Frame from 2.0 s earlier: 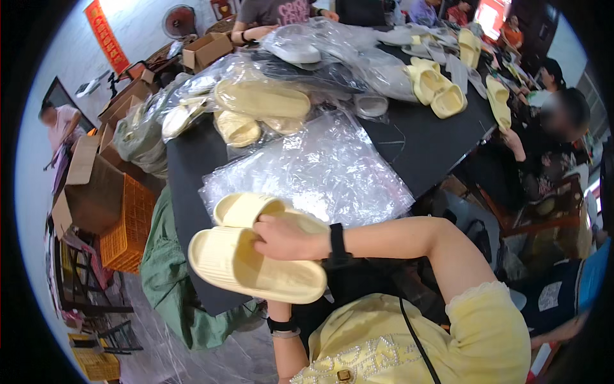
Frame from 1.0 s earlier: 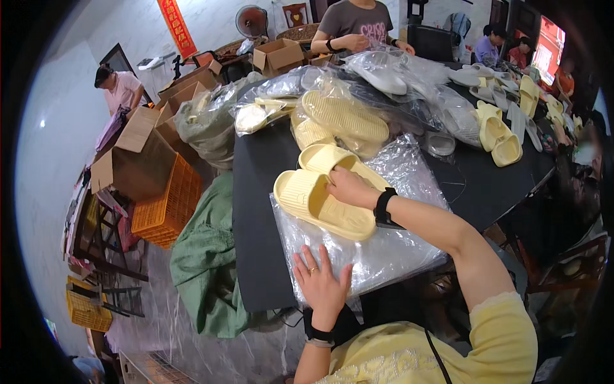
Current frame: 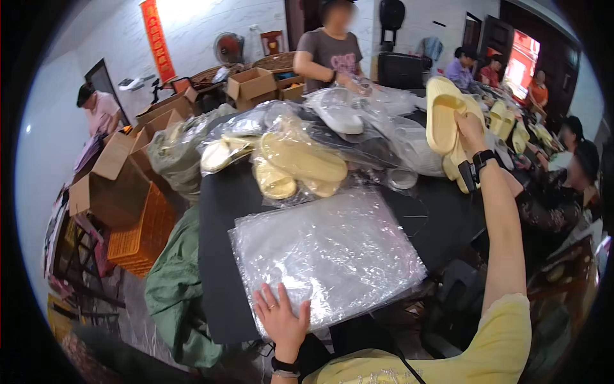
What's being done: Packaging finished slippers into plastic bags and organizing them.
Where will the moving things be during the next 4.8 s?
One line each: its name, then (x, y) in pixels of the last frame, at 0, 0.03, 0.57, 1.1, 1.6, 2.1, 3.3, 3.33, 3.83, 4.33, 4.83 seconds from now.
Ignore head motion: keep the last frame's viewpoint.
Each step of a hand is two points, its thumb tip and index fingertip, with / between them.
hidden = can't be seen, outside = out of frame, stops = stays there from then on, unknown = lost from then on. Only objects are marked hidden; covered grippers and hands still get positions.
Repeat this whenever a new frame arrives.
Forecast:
pair of yellow slippers: (453, 120) (451, 121) (442, 138) stops
pair of light grey slippers: (338, 110) (338, 110) (344, 111) (342, 122) (305, 269) (305, 272) (304, 260) (307, 260) (312, 256) (314, 256) (386, 230)
clear plastic bag: (342, 108) (342, 108) (348, 110) (350, 125) (321, 266) (321, 265) (320, 262) (323, 262) (325, 258) (322, 259) (333, 257)
left hand: (307, 303)/(280, 286) (307, 303)/(281, 287) (309, 300)/(282, 285) (311, 296)/(282, 281) (266, 298)/(272, 277) (274, 297)/(278, 282) (269, 302)/(246, 287) (272, 303)/(249, 290) (302, 302)/(267, 285) (310, 303)/(267, 286) (317, 299)/(270, 283)
right hand: (454, 114)/(459, 119) (451, 114)/(455, 118) (333, 128)/(347, 115) (432, 154)/(418, 145) (398, 230)/(397, 234) (405, 215)/(398, 214) (404, 193)/(388, 197) (405, 197)/(388, 202) (372, 257)/(364, 243) (331, 252)/(318, 246) (404, 226)/(396, 217)

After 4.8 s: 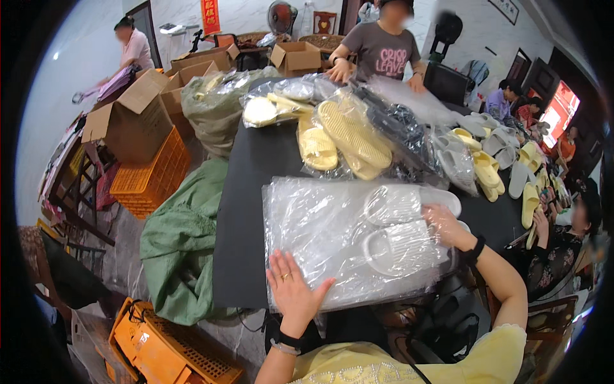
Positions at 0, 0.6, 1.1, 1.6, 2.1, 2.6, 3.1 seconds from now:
pair of light grey slippers: (411, 228) (507, 183) (376, 230) (391, 235) stops
clear plastic bag: (357, 242) (357, 241) (327, 244) (327, 244) (312, 242) (315, 244) (344, 239)
left hand: (332, 280)/(289, 254) (325, 275)/(302, 259) (329, 291)/(297, 261) (276, 272)/(264, 244) (264, 188)/(257, 190) (257, 182)/(252, 188) (271, 263)/(252, 233)
right hand: (428, 229)/(423, 219) (492, 217)/(488, 200) (380, 229)/(387, 232) (387, 231)/(401, 222) (379, 231)/(390, 222) (379, 230)/(391, 223) (382, 231)/(394, 225)

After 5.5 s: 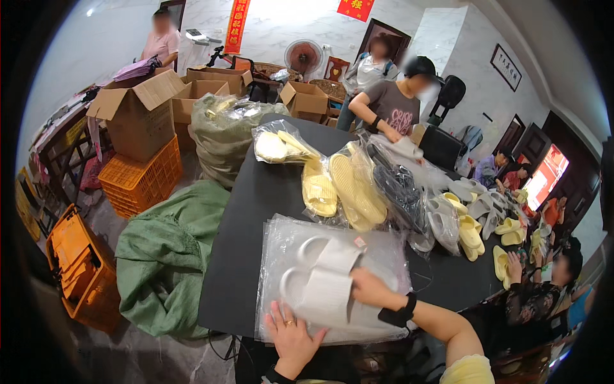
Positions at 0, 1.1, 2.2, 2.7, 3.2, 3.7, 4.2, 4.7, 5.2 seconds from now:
pair of light grey slippers: (334, 280) (466, 201) (452, 258) (452, 218) (455, 222) stops
left hand: (326, 331)/(304, 308) (320, 328)/(291, 305) stops
right hand: (350, 288)/(342, 278) (475, 206)/(479, 202) (468, 264)/(463, 264) (453, 226)/(461, 213) (368, 321)/(373, 302) (383, 314)/(386, 303) stops

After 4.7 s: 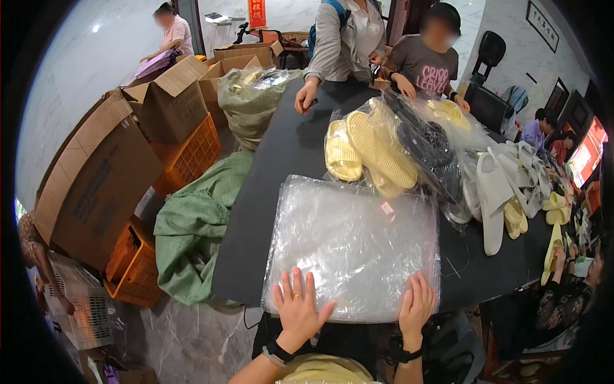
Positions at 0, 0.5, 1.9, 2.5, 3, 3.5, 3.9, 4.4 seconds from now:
green woven sack: (195, 232) (195, 232) (195, 232) (195, 232) (195, 232) (195, 232) (216, 235) (226, 251)
left hand: (332, 303)/(307, 276) (333, 304)/(309, 277) (328, 304)/(305, 277) (326, 304)/(308, 277) (323, 301)/(308, 280) (230, 307)/(229, 296) (221, 269)/(213, 265) (240, 285)/(238, 288)
right hand: (410, 293)/(414, 280) (410, 294)/(415, 280) (404, 294)/(409, 282) (405, 294)/(411, 282) (315, 310)/(314, 290) (324, 281)/(324, 269) (341, 291)/(342, 277) unknown

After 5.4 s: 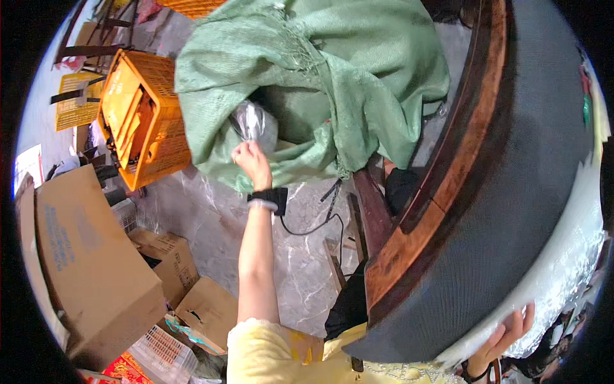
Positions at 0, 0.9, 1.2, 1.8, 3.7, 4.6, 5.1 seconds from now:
bagged pair of light grey slippers: (253, 127) (46, 260) (555, 284) (541, 289) (558, 288) (548, 277) (549, 266)
right hand: (504, 328)/(521, 307) (494, 344)/(514, 338) (524, 370)/(544, 340) (559, 298)/(575, 289) (548, 328)/(544, 324) (527, 328)/(521, 324) (530, 316)/(525, 311)

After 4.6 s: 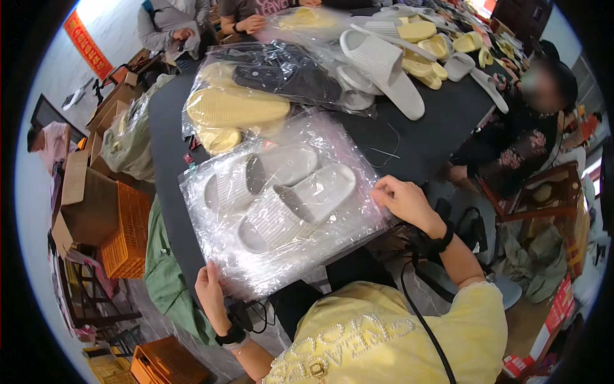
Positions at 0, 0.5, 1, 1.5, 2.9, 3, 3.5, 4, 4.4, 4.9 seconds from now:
bagged pair of light grey slippers: (278, 195) (276, 192) (276, 195) (281, 194) (290, 190) (287, 189) (281, 192) stops
left hand: (208, 261)/(220, 270) (219, 265)/(220, 273) (228, 277)/(233, 281) (215, 280)/(211, 276) (227, 275)/(225, 276) (221, 276)/(221, 276) (231, 277)/(229, 277) (274, 255)/(246, 238) unknown
right hand: (374, 194)/(382, 197) (369, 188)/(375, 190) (379, 191)/(378, 193) (369, 209)/(378, 195) (344, 207)/(351, 198) (345, 201)/(351, 200) (372, 180)/(369, 187) (337, 205)/(321, 195) (314, 198)/(310, 191) (300, 185)/(288, 181)

